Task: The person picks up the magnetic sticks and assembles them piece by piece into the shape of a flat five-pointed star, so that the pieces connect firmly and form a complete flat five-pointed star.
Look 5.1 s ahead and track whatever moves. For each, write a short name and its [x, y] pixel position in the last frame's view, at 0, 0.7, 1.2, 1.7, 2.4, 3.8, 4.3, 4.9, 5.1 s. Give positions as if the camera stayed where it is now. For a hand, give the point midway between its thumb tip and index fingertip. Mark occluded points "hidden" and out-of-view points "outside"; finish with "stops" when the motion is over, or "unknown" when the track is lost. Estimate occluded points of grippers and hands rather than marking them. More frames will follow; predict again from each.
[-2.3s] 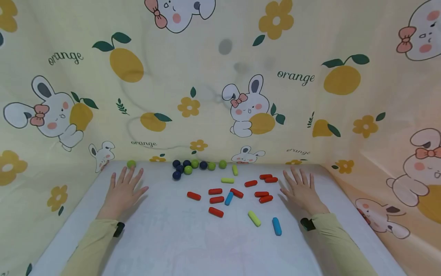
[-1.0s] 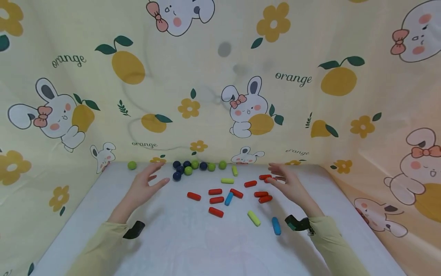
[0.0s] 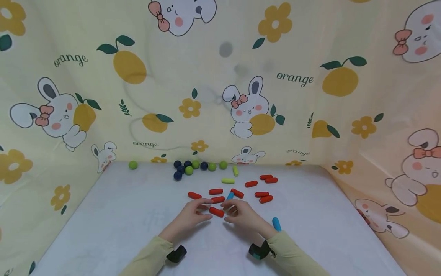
red magnetic stick: [216, 212] [216, 212] [216, 213] [213, 231] stops
dark blue magnetic ball: [178, 176] [178, 176] [178, 176] [178, 176] [178, 176] [178, 180] [175, 182] [190, 218] [195, 224]
left hand: [217, 209] [217, 210] [217, 212] [213, 232] [201, 213] [186, 179] [182, 180] [197, 213] [201, 219]
right hand: [227, 212] [224, 212] [224, 213] [220, 230] stops

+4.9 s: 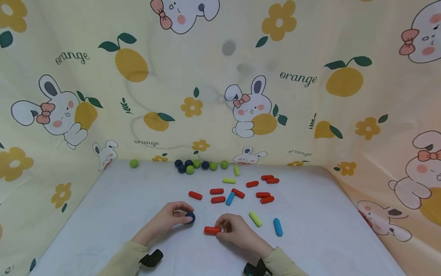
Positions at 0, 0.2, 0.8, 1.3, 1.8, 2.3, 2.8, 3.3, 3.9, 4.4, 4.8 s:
red magnetic stick: [213, 231] [212, 230] [213, 229] [213, 230] [212, 232] [210, 235] [209, 237] [207, 238] [208, 238] [211, 237] [213, 234]
dark blue magnetic ball: [190, 218] [195, 224] [200, 225] [200, 225] [199, 225] [199, 225] [199, 225] [199, 226] [199, 226] [198, 229] [200, 233]
lime green magnetic stick: [256, 219] [256, 219] [256, 219] [256, 219] [256, 219] [256, 219] [248, 216] [219, 219] [210, 222] [207, 221] [204, 221]
left hand: [197, 213] [202, 219] [207, 223] [206, 225] [206, 224] [205, 224] [205, 224] [204, 224] [204, 225] [204, 228] [205, 231]
right hand: [219, 230] [219, 229] [219, 229] [219, 231] [241, 214] [259, 218] [251, 215] [223, 217] [214, 220] [218, 224] [218, 231]

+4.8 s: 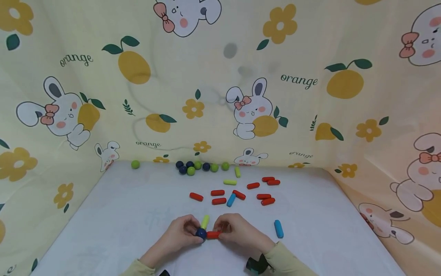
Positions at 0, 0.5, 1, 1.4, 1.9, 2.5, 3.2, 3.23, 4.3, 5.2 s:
red magnetic stick: [214, 235] [219, 228] [219, 227] [221, 227] stops
dark blue magnetic ball: [201, 234] [208, 237] [213, 239] [216, 239] [218, 239] [225, 239] [229, 238] stops
lime green magnetic stick: [205, 222] [203, 225] [204, 228] [207, 229] [208, 229] [213, 234] [214, 240] stops
green magnetic ball: [135, 164] [135, 164] [135, 164] [135, 164] [135, 164] [135, 164] [135, 164] [135, 164] [135, 164] [159, 186]
left hand: [206, 232] [208, 221] [206, 225] [209, 225] [210, 226] [212, 228] [186, 193] [183, 189] [144, 163] [166, 184]
right hand: [219, 232] [223, 223] [224, 227] [221, 238] [223, 237] [229, 235] stops

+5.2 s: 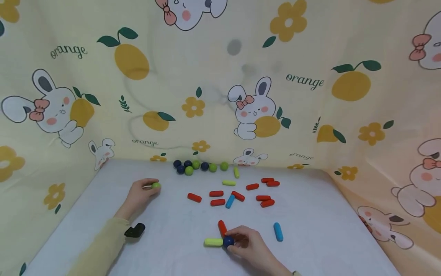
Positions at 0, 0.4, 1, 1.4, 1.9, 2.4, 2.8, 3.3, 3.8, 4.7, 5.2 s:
green magnetic ball: [156, 187] [179, 209] [199, 235] [202, 235] [202, 242] [201, 243] [202, 242] [202, 243] [203, 243] [205, 250] [206, 250]
green magnetic ball: [189, 170] [189, 170] [189, 170] [189, 170] [189, 170] [189, 170] [189, 170] [191, 174] [196, 180] [193, 184] [209, 207]
left hand: [163, 184] [187, 206] [205, 230] [208, 231] [207, 231] [194, 181] [195, 172] [197, 174] [203, 179] [199, 182] [214, 203]

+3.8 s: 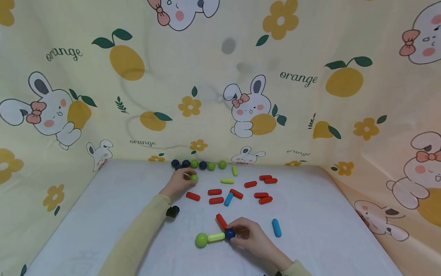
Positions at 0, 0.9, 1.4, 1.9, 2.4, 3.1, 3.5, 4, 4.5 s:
green magnetic ball: [194, 179] [191, 182] [207, 204] [211, 209] [211, 210] [210, 214] [212, 215] stops
left hand: [201, 178] [197, 181] [212, 201] [217, 205] [216, 207] [215, 210] [213, 208] [215, 219] [213, 226]
right hand: [232, 232] [233, 231] [233, 230] [233, 230] [233, 229] [231, 227] [221, 209] stops

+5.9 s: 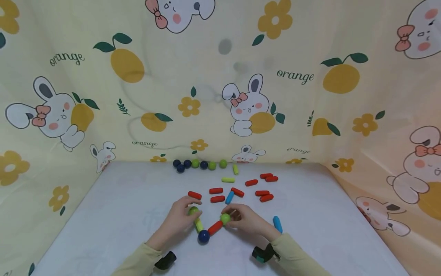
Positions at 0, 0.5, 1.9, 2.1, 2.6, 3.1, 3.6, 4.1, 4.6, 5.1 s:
red magnetic stick: [216, 228] [217, 226] [208, 234] [206, 234] [206, 235] [203, 237] [201, 238] stops
dark blue magnetic ball: [203, 236] [205, 239] [197, 243] [196, 243] [194, 243] [190, 245] [187, 245] stops
green magnetic ball: [194, 212] [194, 211] [185, 216] [185, 215] [184, 217] stops
green magnetic ball: [225, 219] [226, 221] [219, 222] [218, 224] [218, 225] [216, 228] stops
light blue magnetic stick: [278, 224] [278, 224] [231, 214] [227, 214] [226, 215] [225, 220] stops
green magnetic ball: [223, 163] [223, 163] [223, 163] [223, 163] [223, 163] [223, 163] [223, 163] [223, 163] [222, 168] [233, 195]
left hand: [207, 208] [227, 224] [222, 224] [222, 224] [223, 224] [222, 227] stops
right hand: [227, 218] [240, 214] [236, 206] [233, 206] [233, 207] [244, 182] [232, 162] [226, 164] [224, 166] [236, 190]

